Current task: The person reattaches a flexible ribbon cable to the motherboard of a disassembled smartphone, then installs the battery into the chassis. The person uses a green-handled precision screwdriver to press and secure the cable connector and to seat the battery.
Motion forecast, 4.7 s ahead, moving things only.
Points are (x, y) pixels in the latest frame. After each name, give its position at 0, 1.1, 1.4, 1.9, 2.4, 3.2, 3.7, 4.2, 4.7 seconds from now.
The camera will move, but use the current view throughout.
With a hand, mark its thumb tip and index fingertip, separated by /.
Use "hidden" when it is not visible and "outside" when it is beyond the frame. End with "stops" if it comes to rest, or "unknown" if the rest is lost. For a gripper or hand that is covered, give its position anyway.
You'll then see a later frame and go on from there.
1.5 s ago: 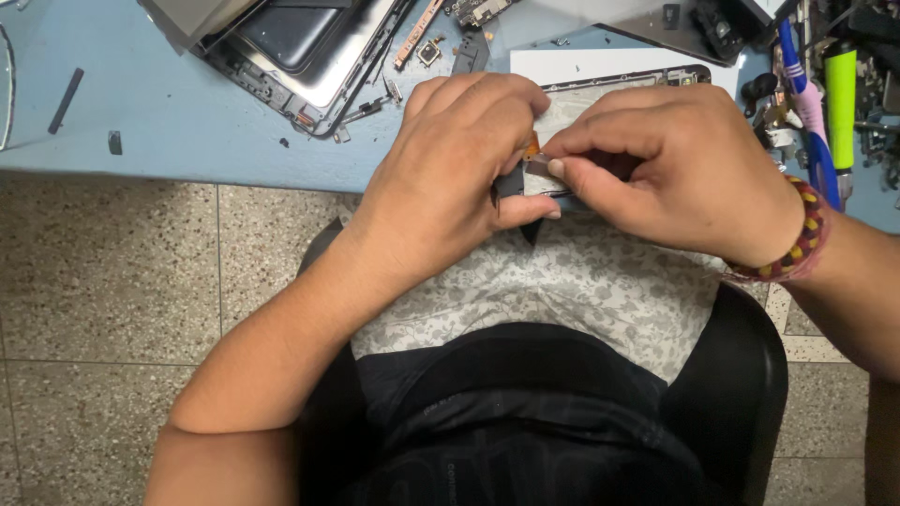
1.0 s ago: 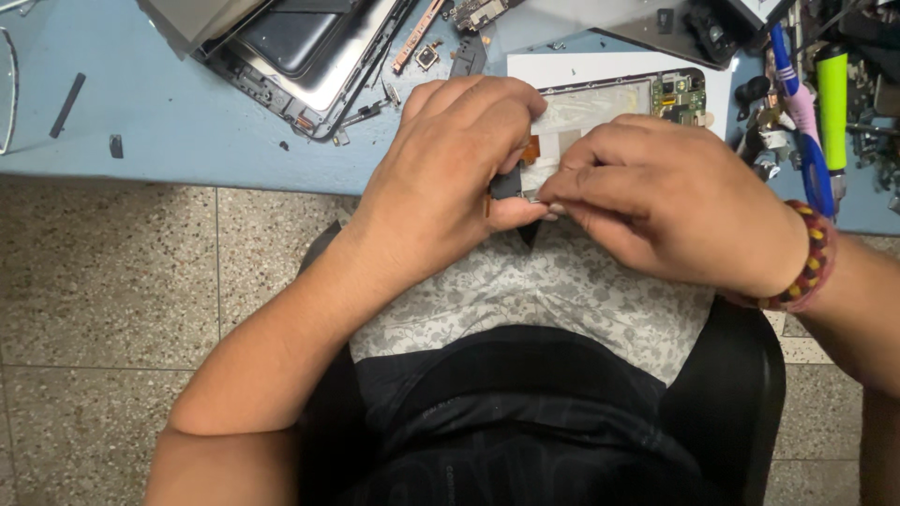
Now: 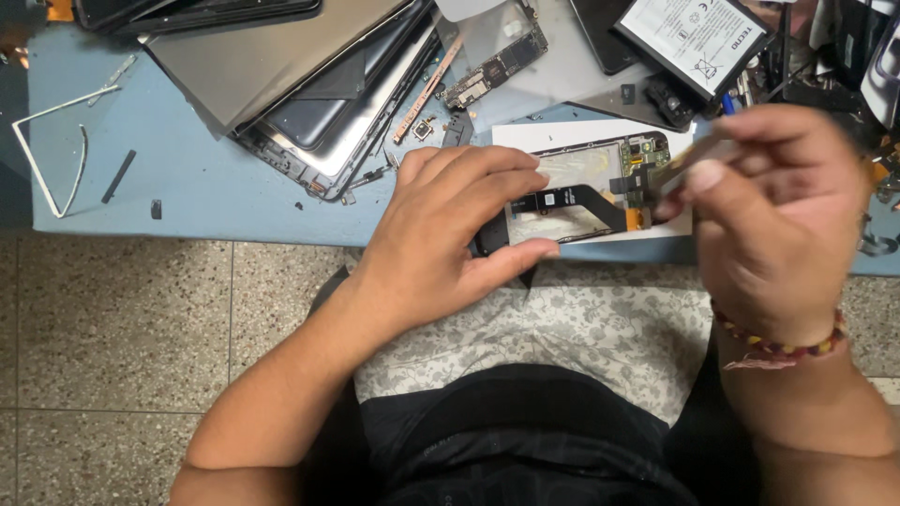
opened smartphone chassis: (570, 190) (550, 221) stops
small flat grey strip component: (682, 166) (571, 212) (569, 221) (557, 214) (504, 159) (441, 116) (442, 108) (444, 108) (449, 114)
left hand: (551, 260)/(537, 181) (557, 241)/(547, 224) (552, 243)/(544, 224) (552, 242)/(537, 221) (509, 184)/(493, 165) (438, 140)/(423, 135) (432, 134)/(414, 127) (433, 135)/(418, 128) (437, 134)/(429, 126)
right hand: (710, 167)/(719, 140) (607, 214)/(600, 200) (593, 223)/(592, 213) (575, 214)/(583, 208) (524, 151)/(536, 151) (511, 130)/(508, 115) (512, 141)/(505, 154) (491, 160)/(487, 135) (509, 128)/(490, 120)

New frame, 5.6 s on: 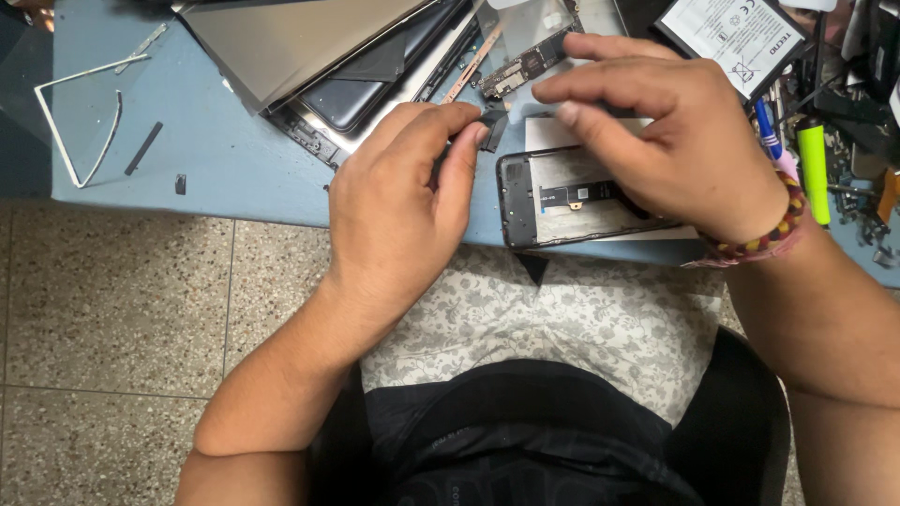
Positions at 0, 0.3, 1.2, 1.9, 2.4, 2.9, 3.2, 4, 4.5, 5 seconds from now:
black ribbon cable with orange connector: (598, 191) (598, 191) (598, 191) (598, 191) (598, 191) (598, 191) (598, 191) (546, 284) (536, 271) (534, 270)
small flat grey strip component: (489, 118) (486, 122) (517, 135) (606, 231) (595, 216) (623, 296) (622, 276) (676, 212) (612, 203) (606, 207)
left hand: (477, 134)/(471, 117) (482, 138)/(476, 120) (504, 154)/(508, 136) (566, 233)/(590, 225) (553, 227)/(569, 212) (597, 318)/(619, 313) (599, 264)/(620, 242) (573, 265)/(609, 184) (576, 268)/(600, 186) (581, 267)/(591, 188)
right hand: (569, 110)/(546, 90) (586, 114)/(563, 38) (604, 112)/(596, 92) (641, 214)/(627, 188) (754, 236)/(704, 223) (640, 320)/(625, 281) (658, 313)/(639, 273) (702, 220)/(694, 197) (642, 213)/(633, 193) (630, 213)/(622, 194)

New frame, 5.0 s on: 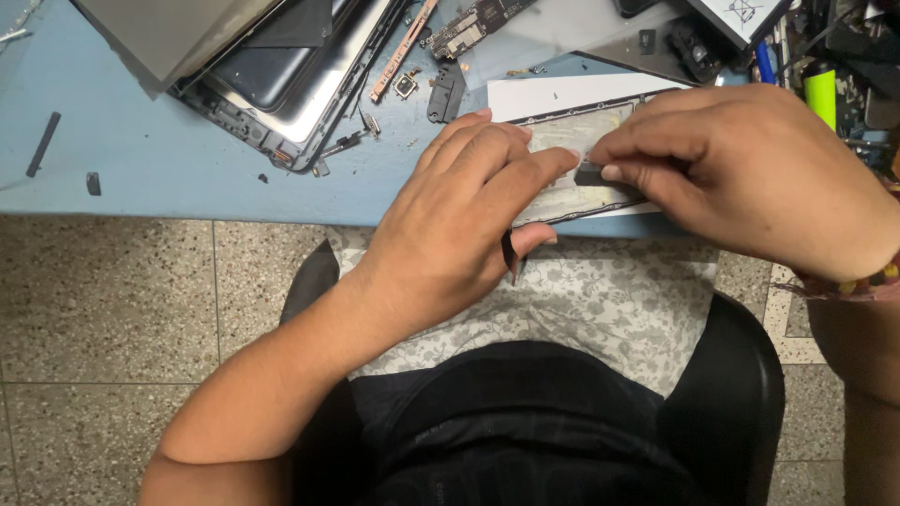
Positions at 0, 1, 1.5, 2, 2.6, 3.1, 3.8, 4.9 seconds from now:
black ribbon cable with orange connector: (509, 253) (506, 255) (509, 251) (503, 248) (499, 237) (533, 253) (526, 243) (518, 243)
small flat grey strip component: (592, 174) (614, 197) (618, 205) (642, 190) (670, 150) (693, 58) (604, 62) (604, 62)
left hand: (562, 246)/(568, 159) (560, 247)/(563, 165) (561, 244)/(567, 163) (558, 248)/(562, 163) (549, 245)/(558, 161) (551, 240)/(564, 177) (546, 241)/(549, 194) (546, 244)/(542, 202)
right hand: (617, 181)/(608, 160) (643, 215)/(627, 185) (652, 213)/(625, 190) (655, 212)/(654, 182) (692, 172)/(695, 155) (713, 69)/(721, 41) (746, 55)/(760, 8) (780, 177)/(793, 140)

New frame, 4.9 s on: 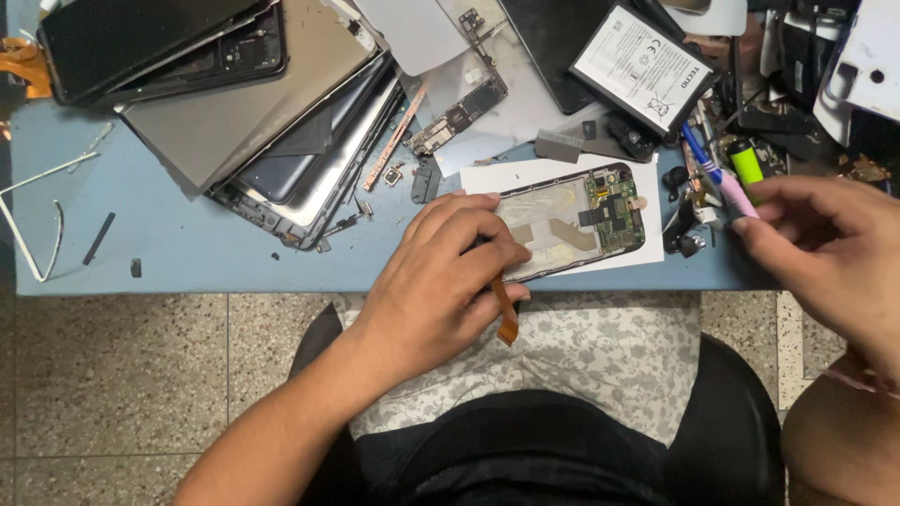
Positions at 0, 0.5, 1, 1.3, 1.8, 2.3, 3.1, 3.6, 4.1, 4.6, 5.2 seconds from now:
black ribbon cable with orange connector: (502, 299) (499, 301) (503, 305) (505, 307) (510, 308) (506, 317) (496, 334) (501, 336) (503, 333) (502, 332) (500, 310)
green-handled precision screwdriver: (747, 167) (747, 167) (759, 187) (823, 212) (672, 248) (672, 250) (594, 157) (588, 145) (565, 225) (552, 224) (555, 240)
left hand: (529, 299)/(521, 262) (526, 301)/(518, 260) (531, 302)/(519, 262) (533, 304)/(519, 265) (533, 295)/(522, 267) (537, 305)/(515, 275) (534, 306)/(502, 279) stops
right hand: (745, 226)/(751, 193) (738, 235)/(750, 205) (772, 226)/(784, 190) (810, 234)/(812, 209) (662, 263)/(689, 251) (662, 259)/(684, 249) (600, 161)/(603, 137) (597, 164)/(585, 137) (614, 242)/(578, 218) (599, 235)/(567, 214) (602, 242)/(577, 223)

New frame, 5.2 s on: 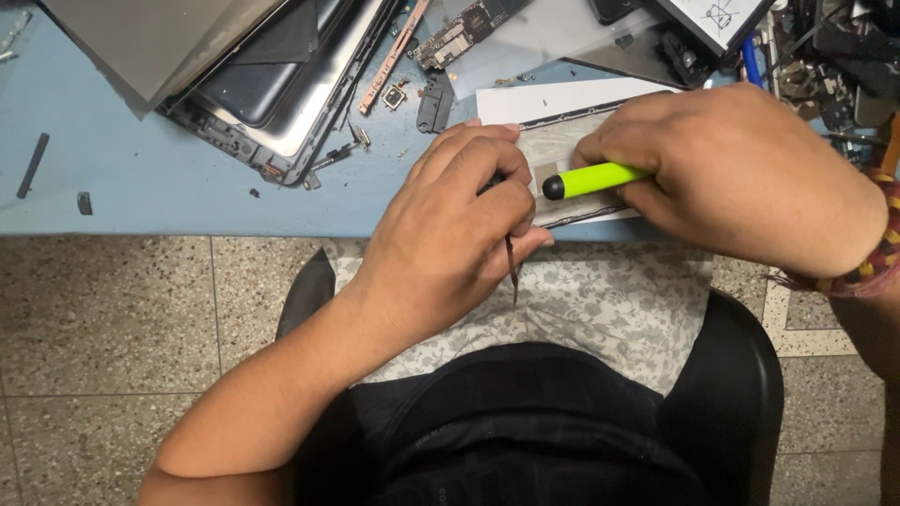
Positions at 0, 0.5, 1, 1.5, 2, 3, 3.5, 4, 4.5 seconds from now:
green-handled precision screwdriver: (605, 177) (611, 190) (604, 191) (621, 165) (605, 174) (591, 199) (605, 172) (592, 177) (613, 152)
left hand: (559, 251)/(516, 221) (555, 246)/(519, 213) (559, 245)/(527, 208) (553, 246)/(514, 215) (559, 245)/(517, 213) (547, 238)/(521, 203) (555, 248)/(528, 188) stops
right hand: (622, 187)/(596, 165) (622, 205)/(591, 175) (613, 204)/(599, 180) (638, 186)/(601, 157) (619, 184)/(586, 161) (607, 198)/(576, 183) (623, 188)/(587, 164) (610, 183)/(581, 165) (627, 168)/(588, 138)

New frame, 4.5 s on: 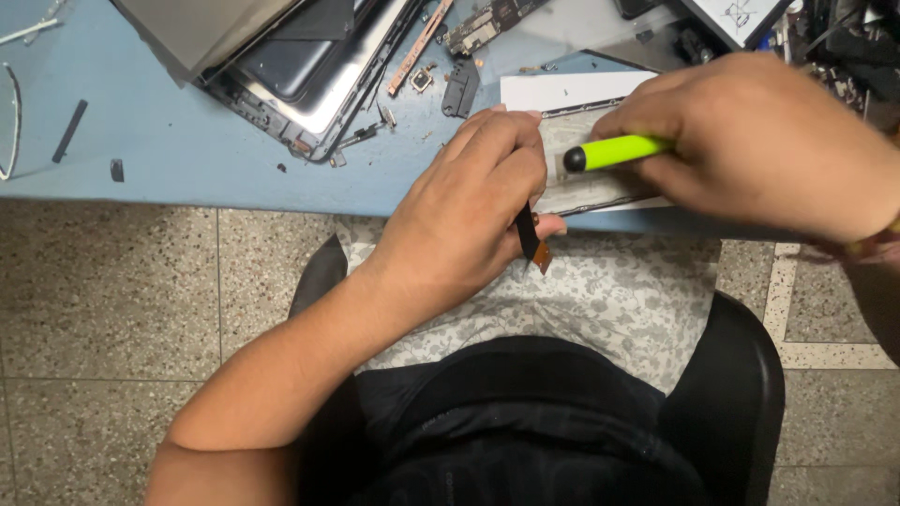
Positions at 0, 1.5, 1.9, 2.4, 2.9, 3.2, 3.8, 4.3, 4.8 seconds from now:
opened smartphone chassis: (577, 138) (582, 143) (586, 153) (587, 158) (588, 157) (594, 159) (588, 145) stops
black ribbon cable with orange connector: (527, 232) (525, 233) (527, 232) (527, 231) (521, 238) (592, 180) (596, 159) stops
small flat grey strip component: hidden hidden hidden hidden (635, 142) (651, 165) (641, 233) (602, 203) (594, 204)
green-handled precision screwdriver: (626, 149) (636, 153) (628, 168) (627, 184) (739, 93) (761, 131) (758, 223) (704, 186) (680, 182)
left hand: (568, 230)/(538, 175) (568, 233)/(535, 176) (570, 232)/(539, 172) (572, 230)/(544, 172) (570, 242)/(547, 178) (571, 252)/(577, 149) (602, 271)/(594, 203) (565, 226)/(560, 213) (580, 228)/(569, 210)
right hand: (639, 165)/(601, 135) (653, 167)/(617, 138) (639, 178)/(609, 156) (644, 191)/(612, 166) (653, 145)/(650, 147) (681, 182)/(684, 123) (672, 244)/(706, 217) (649, 215)/(639, 189) (622, 203)/(619, 188)

